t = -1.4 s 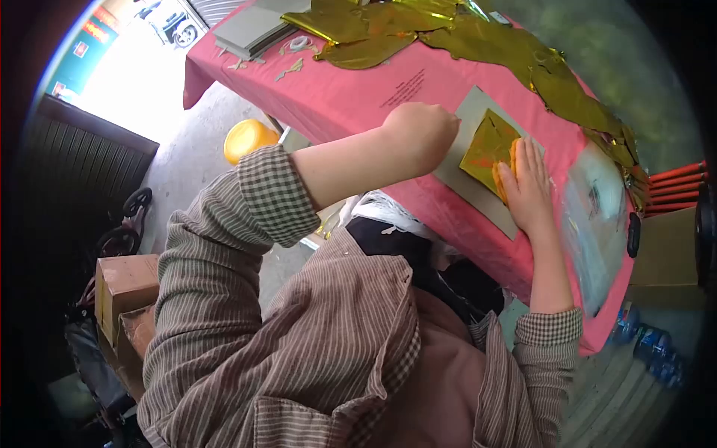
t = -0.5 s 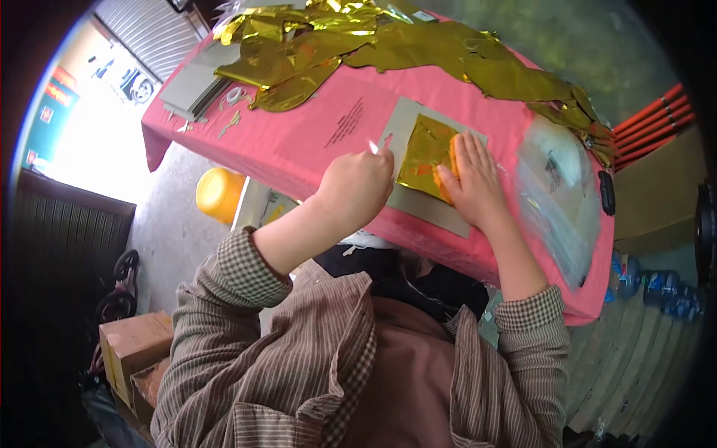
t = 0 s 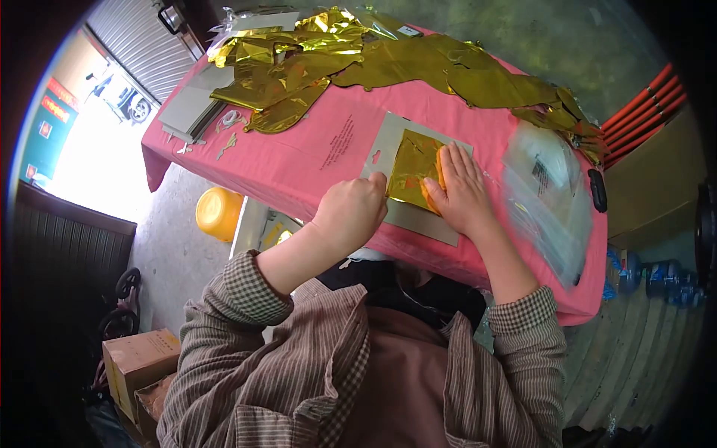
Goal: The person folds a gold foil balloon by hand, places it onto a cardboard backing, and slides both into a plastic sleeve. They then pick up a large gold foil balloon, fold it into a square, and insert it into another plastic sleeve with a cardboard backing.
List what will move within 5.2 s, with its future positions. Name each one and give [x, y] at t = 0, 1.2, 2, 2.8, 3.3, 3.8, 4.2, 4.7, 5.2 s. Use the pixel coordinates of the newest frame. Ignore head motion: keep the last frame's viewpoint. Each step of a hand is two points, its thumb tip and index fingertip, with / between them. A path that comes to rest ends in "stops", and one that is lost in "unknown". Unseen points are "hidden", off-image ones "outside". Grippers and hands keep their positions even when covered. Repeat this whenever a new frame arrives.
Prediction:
folded gold foil balloon: hidden [421, 170] [431, 175] [433, 176] [433, 175] [427, 172] [408, 163] [404, 167] [412, 164]
grey cardboard backing: [417, 177] [417, 177] [419, 178] [421, 179] [421, 179] [416, 174] [393, 165] [381, 164] [399, 156]
clear plastic sleeve with warning text: [338, 148] [344, 149] [351, 143] [354, 143] [361, 150] [372, 152] [382, 160] [380, 163] [398, 158]
left hand: [380, 199]/[367, 197] [396, 177]/[383, 174] [403, 189]/[415, 154] [407, 190]/[415, 148] [413, 191]/[396, 145] [423, 197]/[410, 148] [421, 196]/[413, 153] [419, 214]/[412, 155] [379, 208]/[413, 162]

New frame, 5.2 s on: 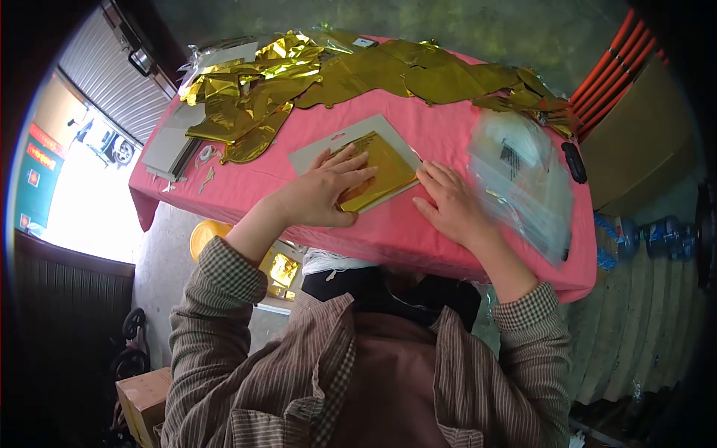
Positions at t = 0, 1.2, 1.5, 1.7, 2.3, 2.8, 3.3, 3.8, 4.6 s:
folded gold foil balloon: [372, 171] [350, 160] [357, 157] [363, 153] [358, 156] stops
grey cardboard backing: [358, 166] [347, 158] [354, 154] stops
clear plastic sleeve with warning text: [358, 168] [349, 160] [356, 157] stops
left hand: [350, 217]/[375, 169] [377, 253]/[390, 218] [372, 223]/[380, 207] [381, 183]/[378, 165] [379, 188]/[374, 176] [373, 180]/[370, 171] [372, 178]/[368, 171] [376, 190]/[369, 179] [346, 178]/[348, 170]
right hand: [419, 200]/[422, 169] [389, 196]/[389, 195] [474, 177]/[476, 172] [514, 156]/[521, 156] [520, 154]/[519, 153] [468, 167]/[471, 166] [412, 173]/[423, 171] [419, 180]/[429, 178] [390, 198]/[392, 192]

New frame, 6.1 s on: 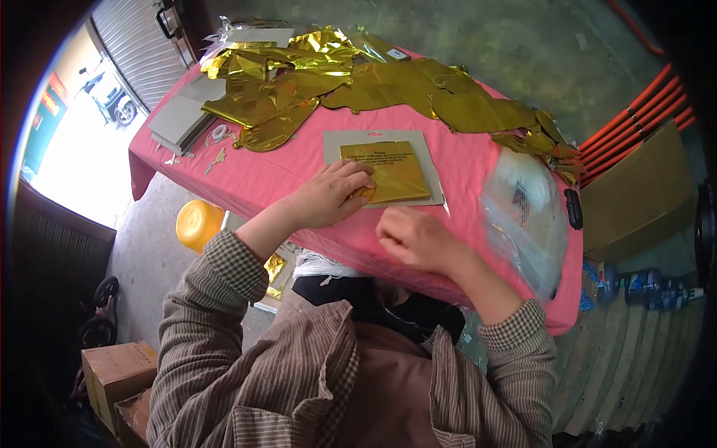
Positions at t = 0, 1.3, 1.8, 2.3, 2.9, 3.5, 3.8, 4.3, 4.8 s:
folded gold foil balloon: [384, 172] [389, 185] [390, 184] [391, 181] [389, 182] [388, 187] [389, 198] stops
grey cardboard backing: [381, 168] [388, 180] [390, 181] [390, 179] [390, 179] [389, 183] [388, 191] stops
clear plastic sleeve with warning text: [383, 171] [390, 183] [392, 183] [391, 181] [390, 182] [390, 185] [389, 193] stops
left hand: [364, 200]/[369, 187] [359, 208]/[370, 194] [390, 226]/[390, 218] [383, 231]/[392, 221] [382, 224]/[396, 208] [381, 234]/[396, 213] [374, 261]/[397, 231] [358, 245]/[368, 214] [339, 237]/[341, 210]
right hand: [384, 244]/[388, 236] [483, 307]/[506, 301] [464, 264]/[461, 253] [449, 252]/[446, 233] [443, 255]/[443, 235] [442, 256]/[443, 238] [436, 278]/[442, 251] [439, 271]/[443, 237] [433, 274]/[436, 245]

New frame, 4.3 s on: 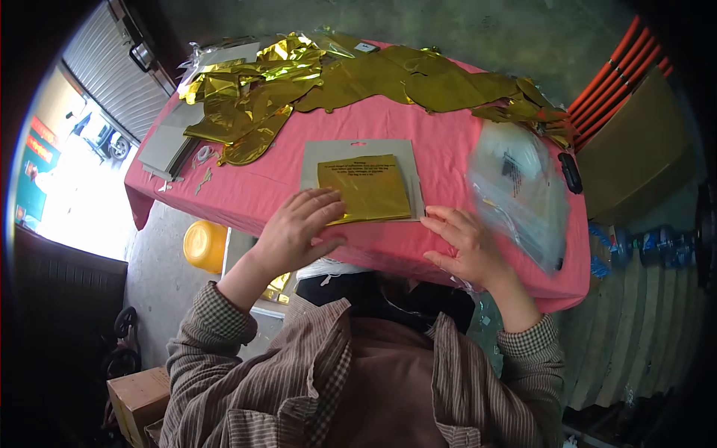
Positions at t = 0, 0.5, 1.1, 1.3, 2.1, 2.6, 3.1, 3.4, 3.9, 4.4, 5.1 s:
folded gold foil balloon: [363, 188] [360, 190] [360, 188] [356, 197] [353, 194] [349, 192] [344, 193] [328, 207] [239, 243] [266, 288] [282, 272]
grey cardboard backing: [362, 183] [357, 183] [357, 183] [355, 191] [350, 189] [346, 187] [343, 186] [326, 201] [236, 233] [263, 283] [278, 272]
clear plastic sleeve with warning text: [363, 184] [358, 184] [359, 184] [356, 192] [351, 189] [347, 186] [345, 186] [327, 201] [237, 233] [263, 283] [278, 272]
left hand: [341, 240]/[345, 208] [321, 234]/[319, 208] [316, 244]/[320, 220] [312, 249]/[316, 228] [311, 225]/[307, 221] [281, 228]/[278, 220] [295, 251]/[292, 218] [282, 244]/[293, 243] [223, 272]/[229, 265] [248, 299]/[251, 299] [221, 191]/[225, 195]
right hand: [428, 255]/[427, 219] [423, 258]/[421, 229] [425, 258]/[423, 231] [423, 264]/[421, 239] [419, 207]/[425, 208] [425, 202]/[434, 206] [368, 262]/[372, 202] [356, 281]/[353, 218] [371, 249]/[382, 194] unknown

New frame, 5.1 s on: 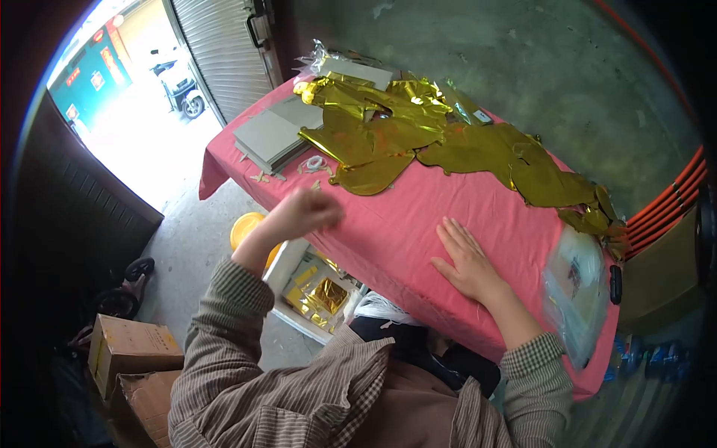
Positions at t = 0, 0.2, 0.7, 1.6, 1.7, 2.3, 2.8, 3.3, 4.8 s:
gold number 4 foil balloon: [367, 125] [366, 124] [375, 115] [464, 246] [463, 248] [466, 243] [455, 234] [472, 232] [478, 227]
large gold rocket-shaped foil balloon: [502, 157] [502, 157] [502, 157] [502, 157] [502, 157] [502, 157] [502, 157] [514, 167] [526, 163]
left hand: [339, 215]/[338, 219] [361, 164]/[363, 155] [369, 114]/[364, 113] [432, 254]/[442, 227] [437, 260]/[441, 228] [424, 214]/[419, 196] [392, 188]/[388, 174] [443, 165]/[449, 160] [480, 181]/[483, 169]
right hand: [434, 260]/[441, 224] [428, 249]/[434, 218] [431, 247]/[436, 220] [527, 226]/[541, 205] [539, 228]/[563, 200] [468, 267]/[484, 236] [461, 264]/[467, 230] [471, 257]/[476, 227] [552, 125]/[553, 134]

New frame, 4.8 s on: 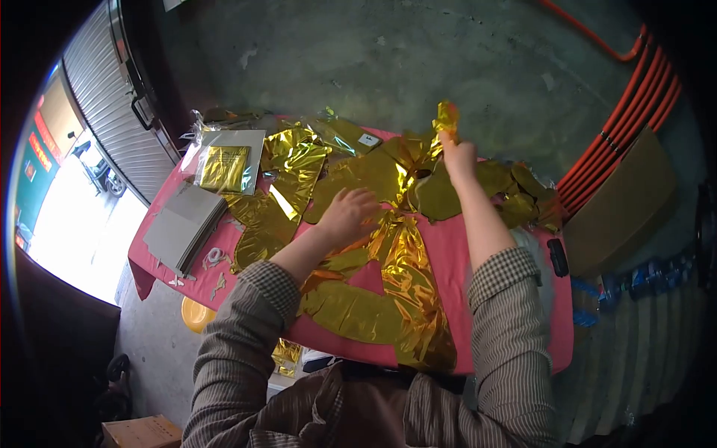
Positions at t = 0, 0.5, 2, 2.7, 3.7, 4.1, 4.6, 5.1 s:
gold number 4 foil balloon: [375, 274] [380, 275] [337, 313] [337, 313] hidden hidden hidden hidden
large gold rocket-shaped foil balloon: [431, 166] [516, 73] [397, 297] [407, 298] [381, 275] [372, 280] [371, 293] [363, 295]
left hand: [371, 220]/[372, 206] [379, 232]/[381, 204] [373, 243]/[360, 243] [367, 224]/[355, 222] [364, 205]/[359, 195] [326, 277]/[335, 260] [332, 311]/[334, 282] [320, 310]/[326, 282]
right hand: [440, 130]/[443, 139] [553, 45]/[551, 51] [388, 380]/[361, 337] [464, 273]/[466, 270] [494, 372]/[496, 375] [500, 411]/[500, 402] [392, 323]/[393, 295] [354, 322]/[367, 281]

